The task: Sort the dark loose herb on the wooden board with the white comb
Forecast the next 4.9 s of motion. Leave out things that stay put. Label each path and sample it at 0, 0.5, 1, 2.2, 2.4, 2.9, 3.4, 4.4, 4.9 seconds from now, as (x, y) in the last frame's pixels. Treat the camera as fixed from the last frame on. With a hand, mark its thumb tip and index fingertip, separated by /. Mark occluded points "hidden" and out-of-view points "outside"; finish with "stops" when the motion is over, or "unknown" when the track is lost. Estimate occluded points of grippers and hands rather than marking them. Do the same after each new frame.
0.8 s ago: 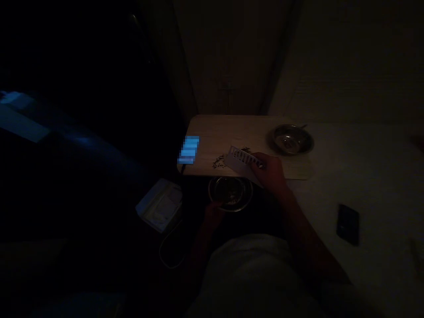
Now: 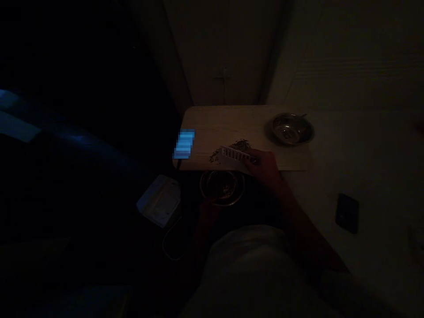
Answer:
white slotted comb: (237, 160) (237, 158) (235, 159) (240, 158) (239, 157) (234, 150) (236, 152) (237, 159) (230, 159)
left hand: (214, 198)/(214, 189) (214, 198)/(215, 188) (214, 198)/(214, 188) (215, 200)/(213, 194) (216, 199)/(214, 193) (217, 198)/(216, 191) (215, 197)/(214, 189) (211, 196)/(212, 186) (204, 192)/(210, 184)
right hand: (244, 160)/(239, 153) (245, 159)/(241, 152) (243, 158)/(238, 152) (247, 155)/(243, 149) (247, 154)/(243, 148) (240, 150)/(236, 144) (243, 152)/(238, 145) (246, 159)/(240, 153) (241, 161)/(234, 154)

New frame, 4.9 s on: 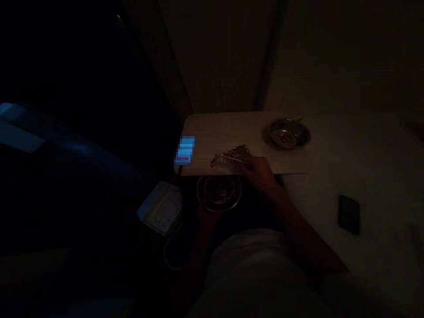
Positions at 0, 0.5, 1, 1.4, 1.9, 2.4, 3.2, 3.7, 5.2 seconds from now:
white slotted comb: (231, 164) (233, 161) (234, 162) (234, 161) (236, 158) stops
right hand: (241, 166)/(234, 159) (242, 163)/(237, 156) (242, 163)/(237, 156) (243, 163)/(237, 156) (245, 160)/(240, 154) (247, 158)/(244, 151) (244, 161)/(238, 153) stops

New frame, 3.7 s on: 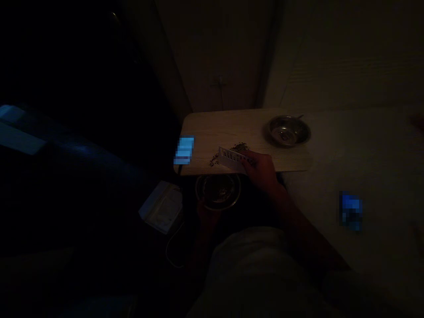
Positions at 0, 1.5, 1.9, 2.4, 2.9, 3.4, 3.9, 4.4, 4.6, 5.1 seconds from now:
white slotted comb: (235, 161) (237, 159) (237, 158) (232, 160) (231, 162) (230, 161) (227, 162) (223, 164) (218, 168) (203, 170)
right hand: (242, 160)/(237, 153) (244, 160)/(239, 152) (245, 159)/(240, 152) (240, 160)/(234, 153) (240, 162)/(234, 155) (238, 162)/(232, 155) (236, 163)/(230, 157) (232, 166)/(226, 160) (228, 168)/(221, 163) (217, 170)/(208, 166)

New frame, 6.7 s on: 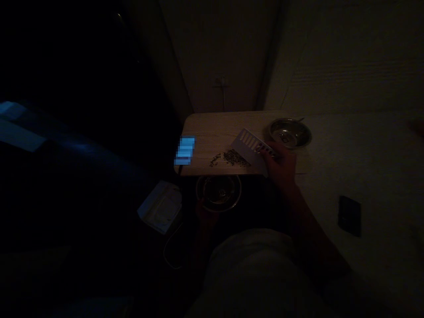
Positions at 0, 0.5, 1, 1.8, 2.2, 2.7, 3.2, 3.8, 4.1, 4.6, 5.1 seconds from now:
white slotted comb: (252, 149) (257, 144) (275, 131) (277, 144) (303, 150) (293, 166) (290, 169) (288, 168) (291, 161) (286, 161) (278, 169)
round steel bowl: (219, 192) (219, 193) (222, 194) (225, 193) (229, 193) (228, 193) (230, 195) (232, 194) stops
left hand: (204, 197)/(208, 188) (205, 200)/(209, 192) (210, 203)/(215, 196) (213, 202)/(217, 196) (216, 201)/(217, 194) (216, 200)/(219, 194) stops
right hand: (263, 150)/(261, 145) (268, 146)/(269, 139) (283, 132)/(295, 128) (285, 145)/(295, 141) (316, 152)/(319, 148) (304, 165)/(307, 163) (302, 165)/(302, 165) (302, 166)/(302, 165) (303, 160)/(305, 158) (299, 159)/(302, 158) (288, 167)/(291, 165)

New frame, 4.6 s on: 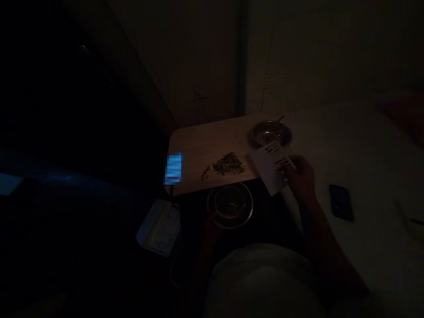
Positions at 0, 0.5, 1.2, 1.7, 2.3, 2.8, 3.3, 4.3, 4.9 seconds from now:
white slotted comb: (271, 166) (266, 176) (273, 169) (280, 158) (279, 155) (271, 163) (268, 165) (270, 162) (271, 166)
round steel bowl: (230, 205) (230, 204) (237, 206) (255, 198) stops
left hand: (216, 211)/(216, 205) (215, 212)/(215, 206) (219, 214)/(219, 206) (242, 206)/(242, 199) (245, 210)/(244, 203) (247, 208)/(247, 202) (246, 207)/(247, 202) (248, 207)/(248, 203) (244, 211)/(243, 205)
right hand: (283, 163)/(285, 161) (274, 172)/(277, 169) (282, 168)/(284, 162) (288, 162)/(291, 156) (286, 158)/(287, 154) (275, 163)/(276, 160) (273, 165)/(272, 162) (276, 162)/(275, 159) (277, 166)/(276, 163)

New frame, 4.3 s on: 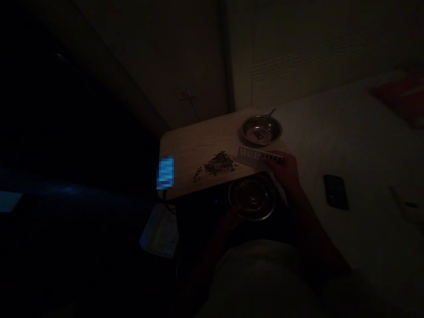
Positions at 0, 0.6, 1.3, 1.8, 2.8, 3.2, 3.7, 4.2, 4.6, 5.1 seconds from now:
white slotted comb: (258, 159) (259, 163) (260, 166) (260, 168) (256, 164) (259, 162) (259, 162) (258, 165) (257, 162) (257, 159)
right hand: (263, 158)/(263, 156) (264, 163)/(264, 160) (268, 165)/(266, 164) (268, 167)/(266, 165) (260, 164)/(261, 161) (264, 162)/(264, 159) (264, 162)/(264, 159) (263, 164)/(264, 160) (261, 162)/(261, 159) (262, 160)/(262, 157)

